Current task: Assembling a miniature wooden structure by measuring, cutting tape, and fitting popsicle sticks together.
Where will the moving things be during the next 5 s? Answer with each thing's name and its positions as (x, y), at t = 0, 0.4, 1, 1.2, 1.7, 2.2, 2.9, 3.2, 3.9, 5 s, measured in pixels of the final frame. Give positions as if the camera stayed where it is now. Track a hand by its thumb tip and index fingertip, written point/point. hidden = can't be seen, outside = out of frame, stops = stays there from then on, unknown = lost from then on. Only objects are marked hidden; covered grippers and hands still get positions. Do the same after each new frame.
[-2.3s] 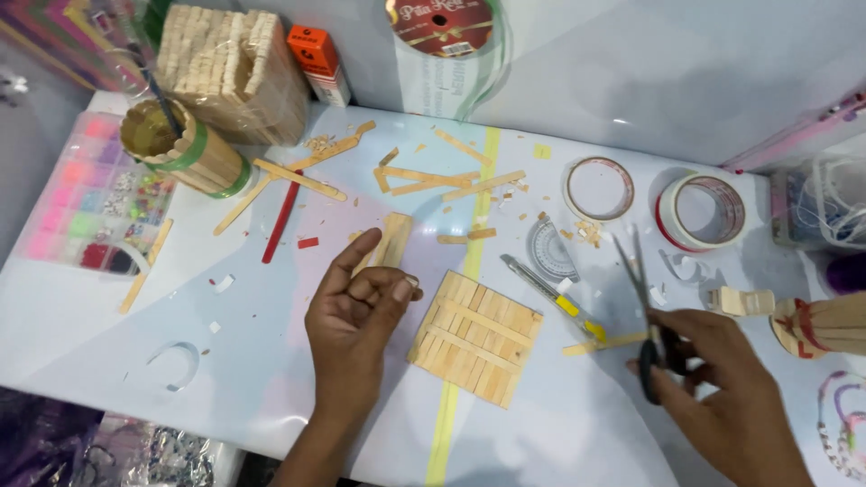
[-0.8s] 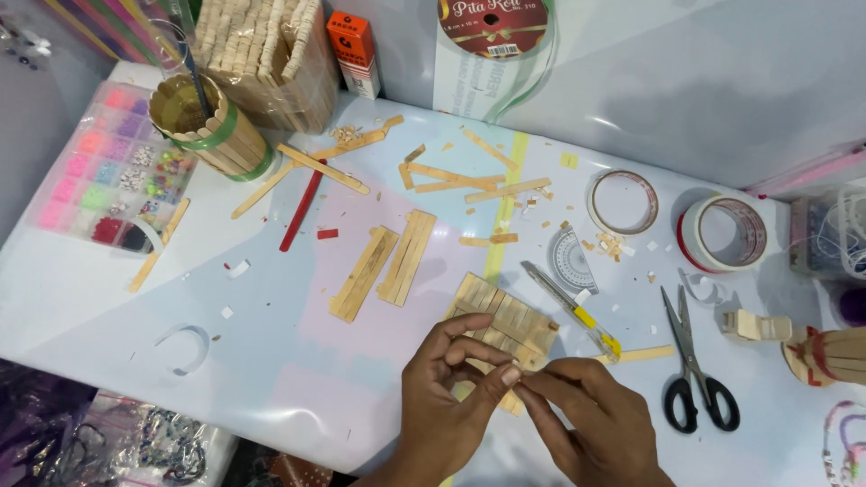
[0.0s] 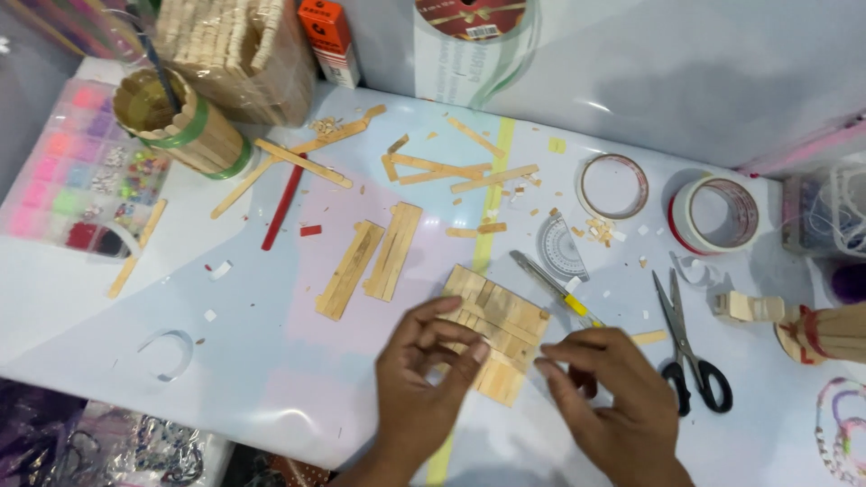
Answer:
black-handled scissors: (683, 348) (683, 348) (683, 348) (683, 348) (683, 348) (683, 348) (683, 348) (683, 348) (691, 353) (718, 365)
tiny wooden piece with white tape: (484, 342) (461, 318) (513, 361) (529, 369) (533, 373) (546, 372) (540, 375) (537, 372) (518, 347) (514, 341)
left hand: (485, 346)/(461, 303) (458, 322)/(429, 279) (513, 363)/(489, 320) (527, 373)/(504, 326) (531, 380)/(513, 328) (539, 383)/(516, 323) (542, 386)/(518, 323) (539, 388)/(526, 334) (522, 362)/(512, 300) (512, 354)/(507, 286)
right hand: (539, 365)/(544, 350) (564, 348)/(568, 336) (534, 384)/(537, 360) (529, 390)/(530, 369) (535, 384)/(532, 369) (546, 379)/(548, 372) (546, 381)/(546, 372) (544, 378)/(547, 366) (697, 395)/(703, 360) (721, 418)/(723, 363)

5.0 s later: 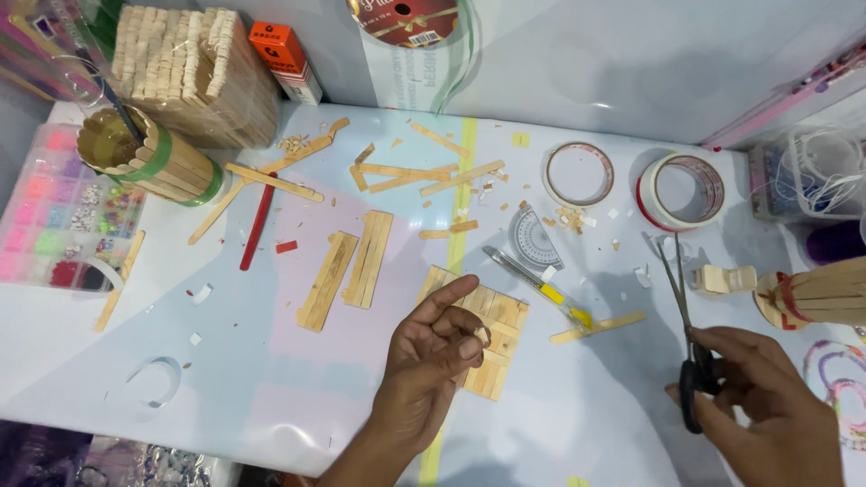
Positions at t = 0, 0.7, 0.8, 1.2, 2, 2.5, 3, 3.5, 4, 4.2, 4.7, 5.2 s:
black-handled scissors: (690, 338) (522, 378) (523, 379) (524, 376) (526, 372) (531, 372) (531, 372) (532, 372) (527, 373) (525, 374) (525, 366) (664, 321)
tiny wooden piece with white tape: (482, 334) (491, 343) (494, 343) hidden hidden hidden (503, 340) (503, 338) (502, 338) (500, 336) (506, 335) (490, 332)
left hand: (477, 346)/(474, 281) (494, 354)/(479, 283) (496, 354)/(481, 283) (497, 356)/(477, 281) (499, 354)/(477, 279) (504, 355)/(479, 276) (508, 351)/(481, 273) (505, 346)/(478, 278) (504, 339)/(494, 327) (502, 337)/(495, 327) (502, 337)/(502, 329) (492, 341)/(485, 319)
right hand: (698, 391)/(695, 336) (541, 444)/(527, 378) (536, 442)/(527, 375) (549, 437)/(530, 377) (553, 431)/(533, 372) (559, 426)/(534, 373) (543, 445)/(532, 373) (545, 438)/(531, 368) (542, 446)/(525, 374) (535, 440)/(521, 375) (538, 428)/(528, 366) (661, 360)/(675, 322)

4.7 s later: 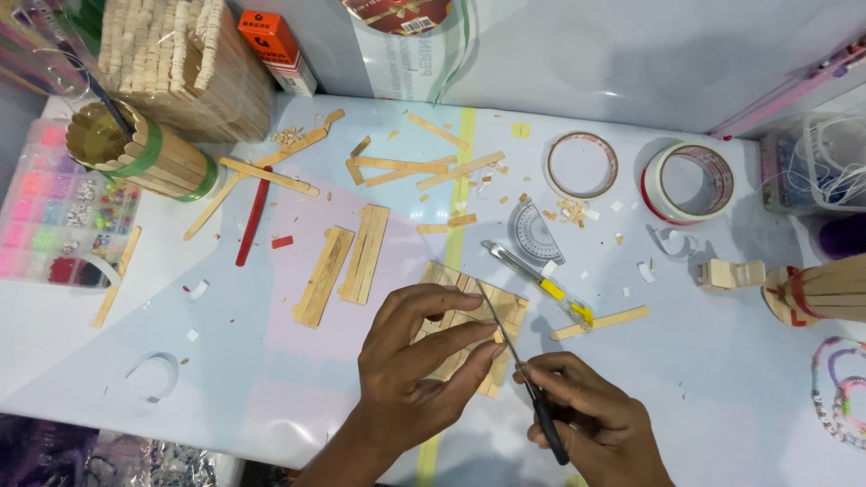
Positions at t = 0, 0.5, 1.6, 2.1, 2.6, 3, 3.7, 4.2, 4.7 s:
black-handled scissors: (520, 365) (665, 318) stops
yellow utility knife: (540, 281) (540, 281) (540, 281) (540, 281) (540, 281) (540, 281) (540, 281) (513, 262) (513, 296)
tiny wooden piece with white tape: (498, 335) (482, 332) (519, 374) (521, 354) (518, 356) (516, 350) (428, 257) (459, 283) (466, 289)
left hand: (495, 338)/(494, 330) (484, 341)/(477, 319) (510, 378)/(512, 352) (512, 363)/(514, 334) (515, 363)/(510, 346) (516, 355)/(517, 336) (426, 269)/(429, 249) (454, 291)/(467, 273) (464, 298)/(474, 279)
right hand: (534, 427)/(524, 365) (662, 358)/(677, 319) (532, 378)/(512, 354) (535, 360)/(520, 351) (528, 352)/(508, 343) (523, 346)/(509, 357) (602, 333)/(598, 329) (516, 278)/(516, 257) (533, 319)/(524, 285)

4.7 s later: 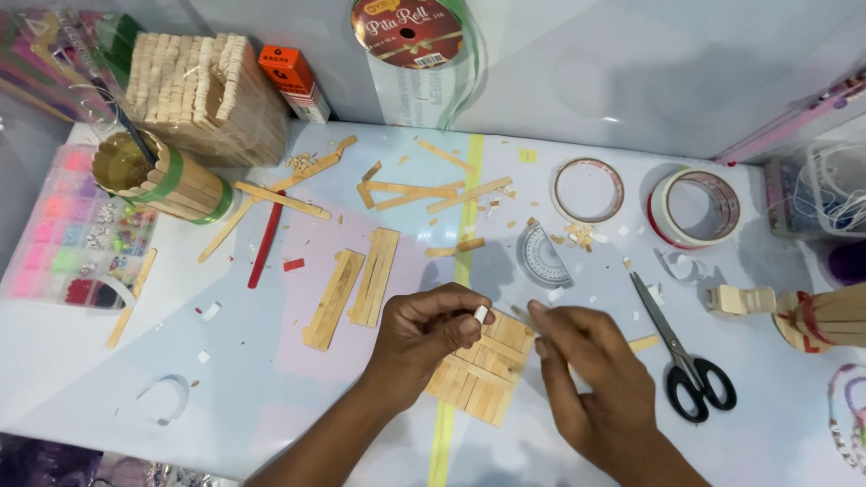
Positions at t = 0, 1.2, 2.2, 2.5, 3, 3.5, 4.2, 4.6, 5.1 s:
yellow utility knife: (528, 322) (514, 344) (519, 333) (529, 329) (519, 333) (527, 327) (519, 328) (518, 331) (510, 340)
right hand: (548, 345)/(539, 312) (529, 368)/(515, 330) (530, 349)/(518, 317) (536, 349)/(529, 313) (528, 351)/(517, 316) (533, 346)/(528, 311) (526, 345)/(517, 310) (523, 343)/(518, 317) (519, 348)/(511, 325)

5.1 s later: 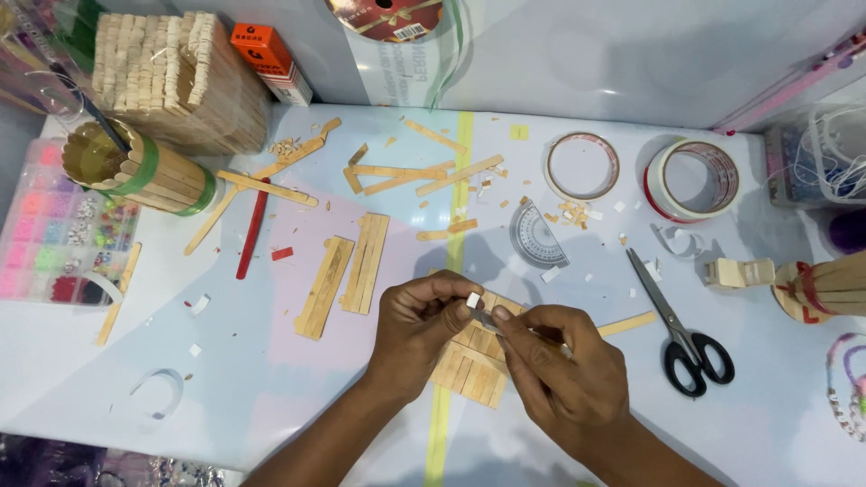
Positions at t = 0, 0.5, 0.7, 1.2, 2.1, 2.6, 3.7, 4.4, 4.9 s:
yellow utility knife: (498, 326) (546, 322) (513, 320) (490, 322) (552, 326) (552, 325) (546, 324) hidden hidden
tiny wooden piece with white tape: (474, 300) (478, 302) (479, 304) (473, 305) (486, 310) (487, 313) (487, 314) (488, 312) (492, 308)
left hand: (475, 307)/(478, 292) (475, 312)/(483, 293) (477, 312)/(484, 294) (472, 313)/(476, 296) (475, 318)/(486, 300) (477, 321)/(488, 306) (480, 320)/(492, 303) (481, 319)/(491, 302) (487, 321)/(489, 301)
right hand: (513, 332)/(503, 309) (537, 327)/(515, 310) (524, 335)/(520, 305) (499, 341)/(499, 309) (535, 335)/(508, 316) (529, 334)/(502, 313) (528, 338)/(499, 314) (526, 337)/(502, 310) (525, 340)/(507, 304)

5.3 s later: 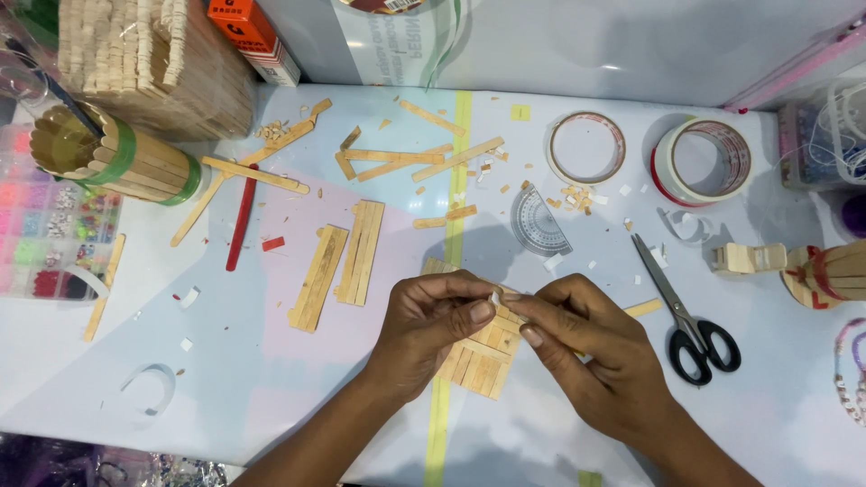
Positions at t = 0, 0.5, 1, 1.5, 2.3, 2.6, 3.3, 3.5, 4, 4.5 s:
yellow utility knife: (578, 354) hidden hidden hidden (522, 309) (535, 302) (633, 326) (629, 337) (681, 376) (681, 376)
tiny wooden piece with white tape: (494, 299) (492, 295) (493, 295) (491, 294) (499, 298) (499, 298) (496, 293) (504, 301) (534, 316) (537, 317)
left hand: (490, 311)/(494, 292) (487, 308)/(492, 288) (489, 310)/(495, 290) (486, 308)/(492, 287) (494, 314)/(498, 291) (494, 313)/(499, 289) (496, 307)/(493, 285) (506, 313)/(501, 293) (533, 330)/(530, 306) (534, 334)/(536, 304)
right hand: (532, 334)/(513, 295) (525, 336)/(510, 292) (525, 333)/(508, 291) (523, 334)/(508, 290) (537, 326)/(515, 288) (547, 319)/(530, 276) (623, 330)/(616, 306) (614, 334)/(608, 317) (554, 346)/(549, 342) (549, 334)/(554, 326)

